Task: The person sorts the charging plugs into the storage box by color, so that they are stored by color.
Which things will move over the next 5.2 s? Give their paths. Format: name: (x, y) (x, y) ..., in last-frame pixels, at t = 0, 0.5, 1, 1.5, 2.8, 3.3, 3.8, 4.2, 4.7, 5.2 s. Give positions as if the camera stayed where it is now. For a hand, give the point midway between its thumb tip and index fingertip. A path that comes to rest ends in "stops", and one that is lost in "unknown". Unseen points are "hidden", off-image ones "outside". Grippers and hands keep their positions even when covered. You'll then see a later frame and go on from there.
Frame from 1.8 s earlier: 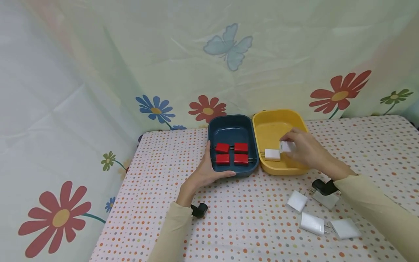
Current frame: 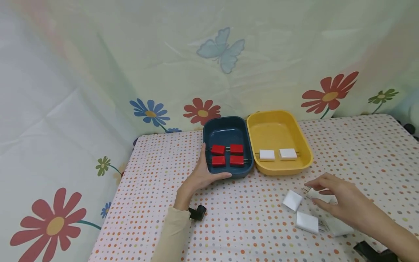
white charging plug: (293, 200) (291, 201) (284, 198) (276, 203) (281, 147) (269, 144) (262, 145) stops
right hand: (318, 194) (301, 198) (292, 195) (281, 201) (284, 151) (274, 146) (268, 145) (268, 145) (273, 147) (311, 180)

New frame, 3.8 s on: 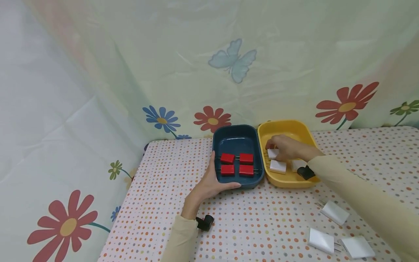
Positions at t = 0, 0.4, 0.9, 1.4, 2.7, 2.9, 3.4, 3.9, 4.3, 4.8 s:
white charging plug: (335, 213) (335, 213) (335, 213) (335, 213) (333, 214) (333, 214) (331, 214) (332, 212) (326, 172) (294, 150)
right hand: (280, 154) (279, 154) (285, 157) (327, 194) (337, 216) (334, 216) (329, 214) (330, 211) (324, 176) (297, 154)

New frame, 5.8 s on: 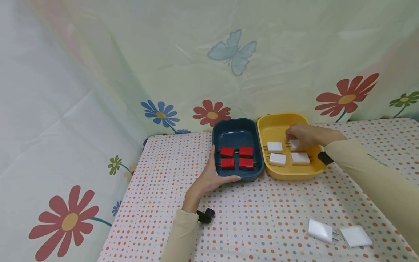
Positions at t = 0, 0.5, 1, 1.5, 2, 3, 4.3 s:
white charging plug: (320, 231) (320, 231) (320, 231) (320, 231) (320, 230) (315, 228) (288, 139)
right hand: (300, 148) (301, 148) (300, 147) (318, 182) (322, 229) (319, 231) (292, 142)

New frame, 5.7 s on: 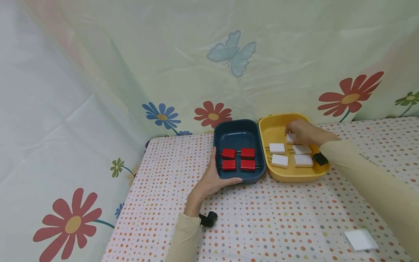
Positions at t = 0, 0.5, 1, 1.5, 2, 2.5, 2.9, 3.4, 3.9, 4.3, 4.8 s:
white charging plug: (361, 239) (361, 239) (361, 239) (361, 239) (360, 239) (359, 239) (353, 231) (312, 171) (281, 137) (272, 133) (272, 137)
right hand: (299, 138) (299, 138) (317, 162) (349, 224) (359, 243) (358, 244) (351, 234) (317, 177) (285, 141) (277, 137) (279, 139)

